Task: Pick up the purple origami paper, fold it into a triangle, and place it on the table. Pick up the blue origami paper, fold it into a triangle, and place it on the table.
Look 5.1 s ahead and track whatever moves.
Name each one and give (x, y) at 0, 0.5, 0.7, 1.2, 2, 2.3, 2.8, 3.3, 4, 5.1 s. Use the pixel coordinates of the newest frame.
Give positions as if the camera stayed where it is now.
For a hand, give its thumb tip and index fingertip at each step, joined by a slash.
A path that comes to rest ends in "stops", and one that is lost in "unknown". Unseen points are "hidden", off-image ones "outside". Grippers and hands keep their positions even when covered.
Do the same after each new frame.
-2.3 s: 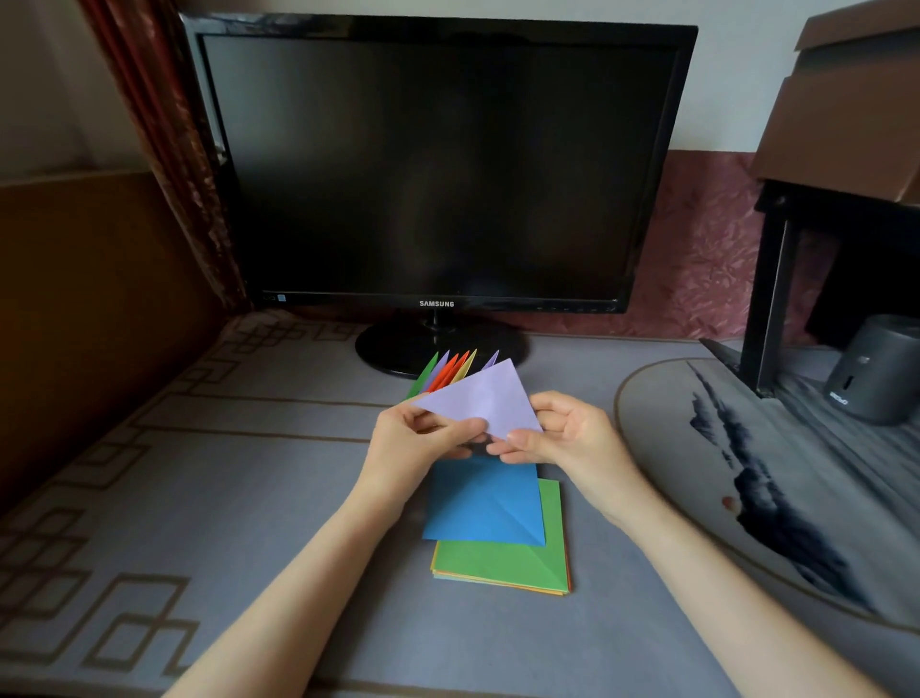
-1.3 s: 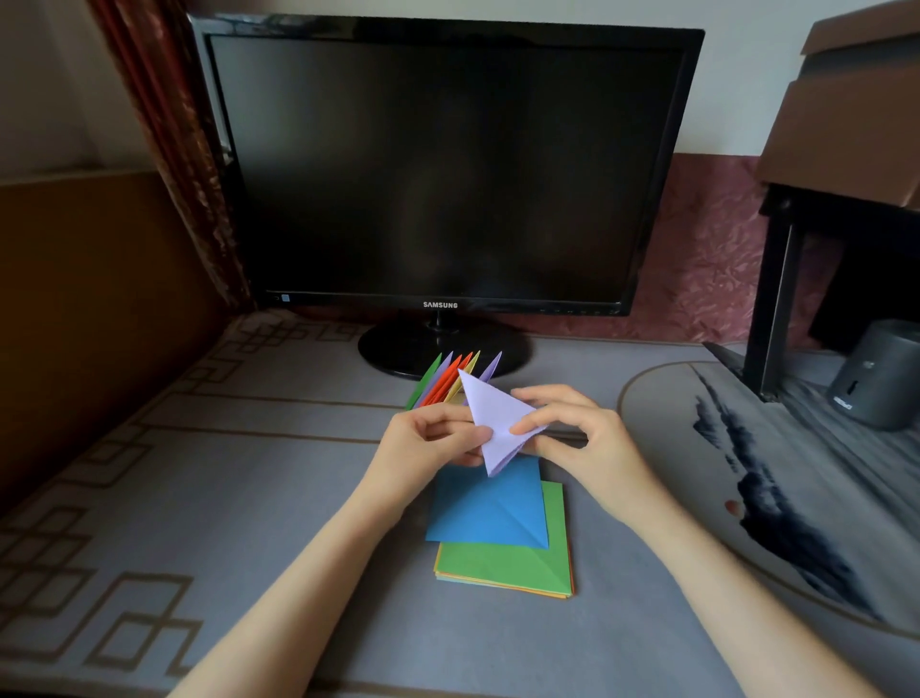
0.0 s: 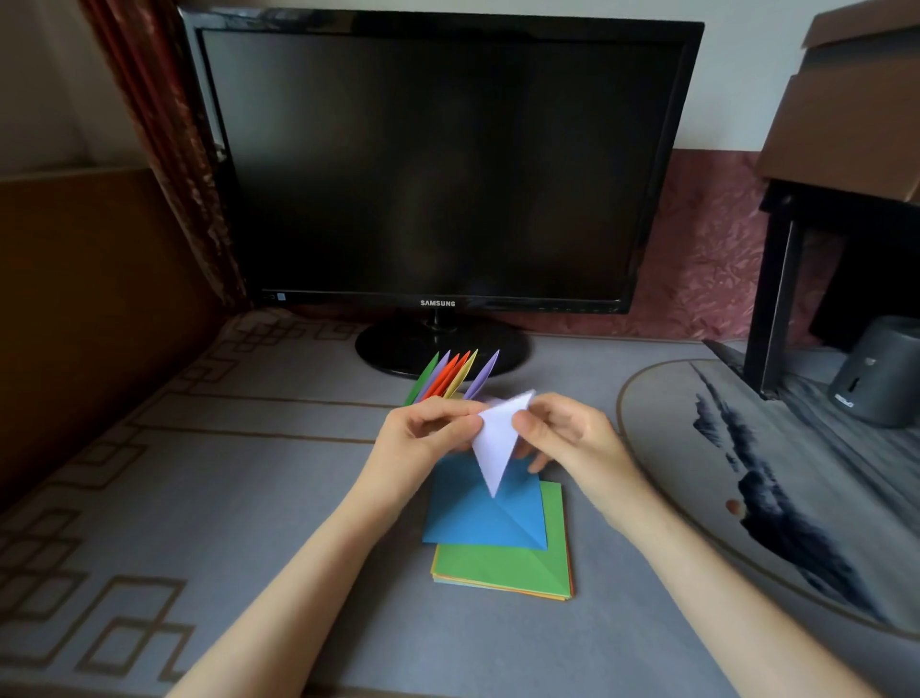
purple origami paper: (497, 436) (499, 434) (494, 426) (522, 414) (488, 381) stops
bright blue origami paper: (486, 505) (486, 505) (486, 505) (486, 505) (483, 491) (485, 472) (486, 439) (484, 416) (495, 417) (497, 425)
left hand: (477, 420)/(492, 412) (493, 439)/(495, 436) (481, 429)/(483, 425) (484, 481)/(475, 449) (479, 474)/(468, 427) (478, 446)/(462, 413) (472, 430)/(474, 421) (468, 407)/(490, 416) (485, 431)/(483, 429) (496, 456)/(480, 444)
right hand: (509, 420)/(505, 418) (522, 415)/(522, 420) (525, 414)/(516, 416) (562, 405)/(554, 412) (526, 367)/(538, 361) (490, 422)/(496, 430) (552, 426)/(507, 396) (506, 445)/(497, 428) (509, 431)/(518, 397) (499, 459)/(505, 434)

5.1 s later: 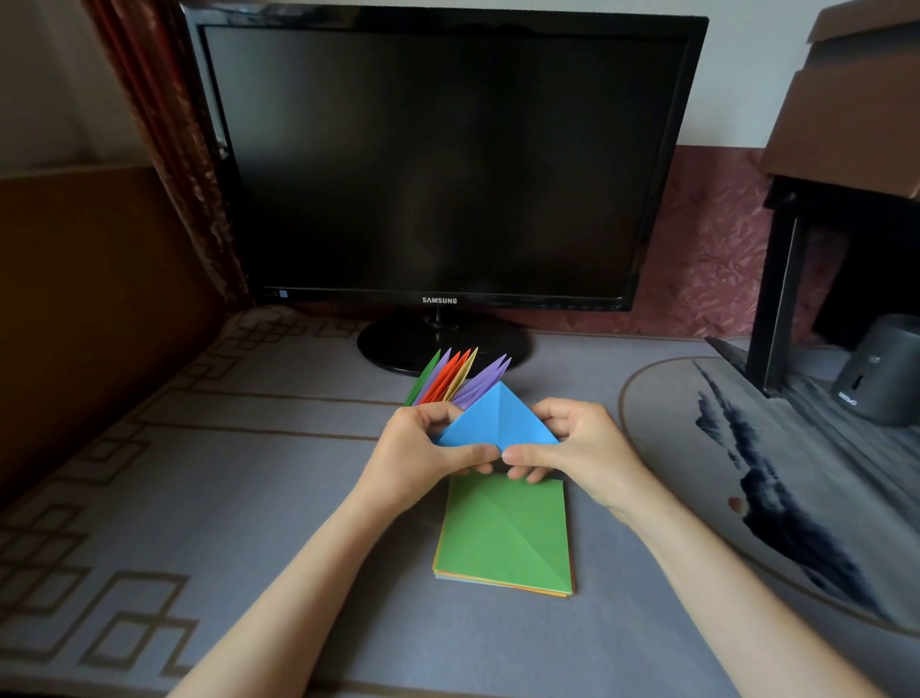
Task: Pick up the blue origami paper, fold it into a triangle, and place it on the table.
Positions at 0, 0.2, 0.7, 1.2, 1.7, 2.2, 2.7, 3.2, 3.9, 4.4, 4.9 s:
bright blue origami paper: (499, 422) (497, 418) (507, 432) (520, 434) (520, 423) (516, 411) (492, 425) (500, 407) (505, 417) (513, 412) (502, 414)
left hand: (497, 453)/(481, 441) (490, 448)/(475, 435) (499, 460)/(487, 442) (478, 439)/(502, 395) (455, 409)/(455, 345) (492, 427)/(495, 419) (477, 422)/(483, 418) (486, 411)/(497, 415) (495, 435)/(495, 425) (497, 435)/(498, 429) (478, 417)/(482, 418)
right hand: (501, 456)/(506, 431) (518, 449)/(507, 419) (509, 444)/(512, 424) (529, 442)/(534, 439) (526, 435)/(527, 433) (517, 422)/(515, 416) (550, 439)/(500, 412) (512, 432)/(514, 431) (512, 420)/(519, 424) (503, 442)/(510, 440) (501, 451)/(483, 431)

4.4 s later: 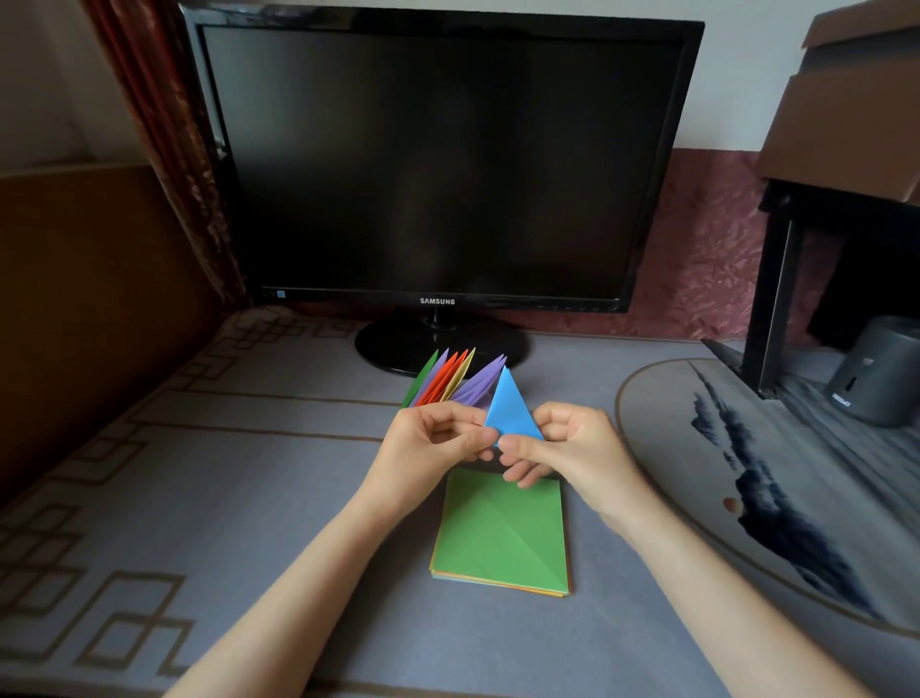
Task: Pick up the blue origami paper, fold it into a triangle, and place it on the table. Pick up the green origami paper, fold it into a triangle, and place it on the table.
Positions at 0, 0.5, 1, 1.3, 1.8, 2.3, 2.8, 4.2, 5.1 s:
bright blue origami paper: (510, 412) (500, 414) (502, 450) (499, 432) (494, 428) (516, 406) (505, 381) stops
green origami paper: (500, 530) (500, 530) (500, 530) (500, 530) (500, 530) (500, 530) (496, 519) (486, 426) (505, 430)
left hand: (494, 435)/(495, 429) (475, 417)/(480, 418) (489, 423)/(497, 405) (491, 438)/(491, 433) (474, 429)/(477, 426) (490, 496)/(486, 464) (489, 491)/(482, 460) (476, 420)/(490, 426) (501, 461)/(502, 443)
right hand: (500, 443)/(507, 440) (498, 451)/(480, 432) (511, 421)/(516, 426) (518, 419)/(517, 421) (532, 422)/(527, 420) (550, 401)/(551, 403) (534, 366)/(535, 385) (505, 460)/(495, 440) (498, 460)/(511, 444)

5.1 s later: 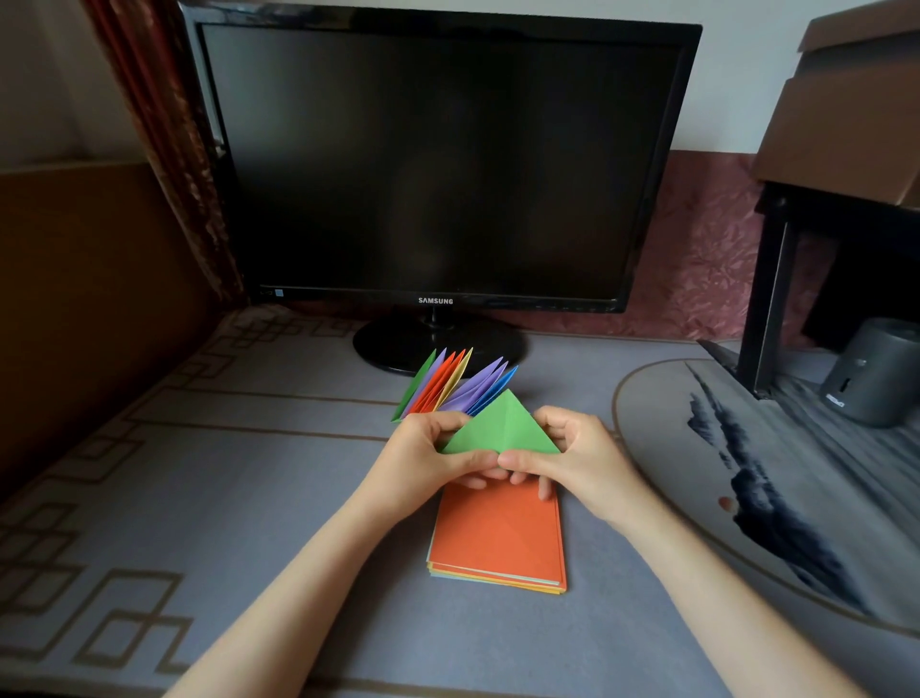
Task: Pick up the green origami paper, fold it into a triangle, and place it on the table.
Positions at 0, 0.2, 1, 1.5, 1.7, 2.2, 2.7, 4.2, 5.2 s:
green origami paper: (503, 429) (507, 433) (525, 412) (503, 412) (493, 403) (492, 431) (511, 416) (500, 426) (497, 399)
left hand: (499, 460)/(500, 442) (501, 465)/(491, 452) (482, 409)/(473, 372) (483, 428)/(455, 378) (474, 419)/(453, 386) (478, 432)/(481, 421) (502, 440)/(505, 425) (480, 443)/(480, 428) (493, 496)/(489, 455)
right hand: (496, 459)/(509, 443) (500, 461)/(511, 446) (517, 436)/(521, 421) (498, 456)/(504, 415) (499, 472)/(493, 408) (506, 463)/(492, 446) (514, 430)/(529, 400) (529, 413)/(513, 414) (520, 376)/(524, 404)

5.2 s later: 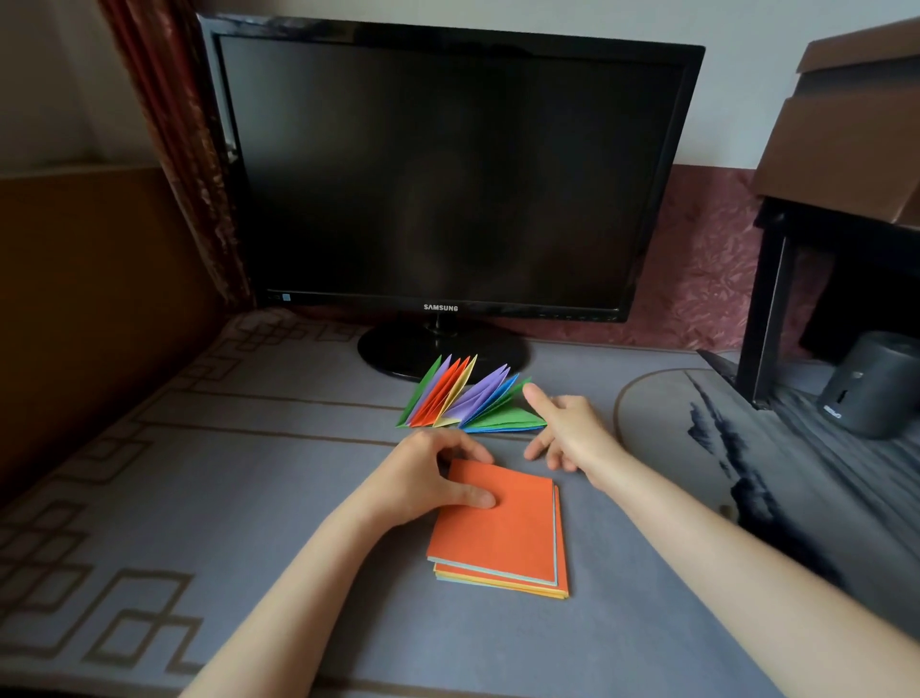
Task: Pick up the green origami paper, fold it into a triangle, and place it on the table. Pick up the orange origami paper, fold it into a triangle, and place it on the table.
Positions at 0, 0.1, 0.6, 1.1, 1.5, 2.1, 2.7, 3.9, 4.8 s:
orange origami paper: (496, 520) (496, 519) (496, 484) (492, 443) (495, 431) (503, 430) (508, 432) (508, 415) (483, 404)
left hand: (497, 501)/(494, 460) (497, 500)/(492, 462) (489, 445)/(479, 408) (480, 431)/(472, 428) (478, 424)/(489, 437) (496, 457)/(492, 435) (490, 451)/(477, 435) (498, 441)/(484, 417) (467, 415)/(470, 410)
right hand: (525, 384)/(528, 411) (535, 375)/(531, 396) (505, 449)/(504, 448) (565, 442)/(509, 405) (505, 461)/(495, 446) (511, 442)/(521, 434) (516, 439)/(531, 440) (500, 457)/(511, 434) (517, 430)/(514, 385)

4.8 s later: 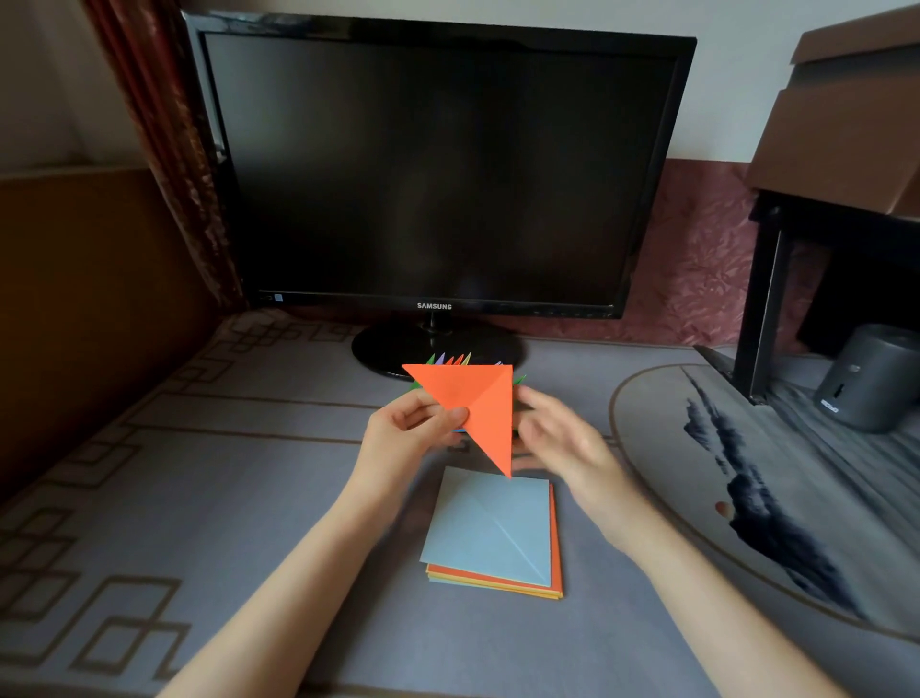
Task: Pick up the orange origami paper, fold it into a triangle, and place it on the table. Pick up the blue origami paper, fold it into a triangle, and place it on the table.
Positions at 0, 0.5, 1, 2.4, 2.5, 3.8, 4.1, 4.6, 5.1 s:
orange origami paper: (476, 403) (495, 421) (512, 419) (525, 433) (541, 430) (512, 412) stops
pale blue origami paper: (490, 525) (490, 525) (490, 525) (490, 525) (490, 525) (485, 497) (489, 503) (486, 443) (487, 429)
left hand: (460, 414)/(463, 409) (484, 436)/(489, 429) (495, 441)/(495, 430) (467, 455)/(474, 430) (460, 443)/(467, 427) (487, 461)/(467, 432) (488, 464)/(475, 456) (476, 434)/(478, 423) (471, 423)/(482, 423)
right hand: (510, 429)/(507, 384) (504, 452)/(501, 441) (501, 455)/(509, 431) (555, 434)/(550, 434) (570, 432)/(564, 434) (521, 393)/(515, 410) (491, 468)/(499, 461) (533, 415)/(519, 391) (509, 466)/(497, 441)

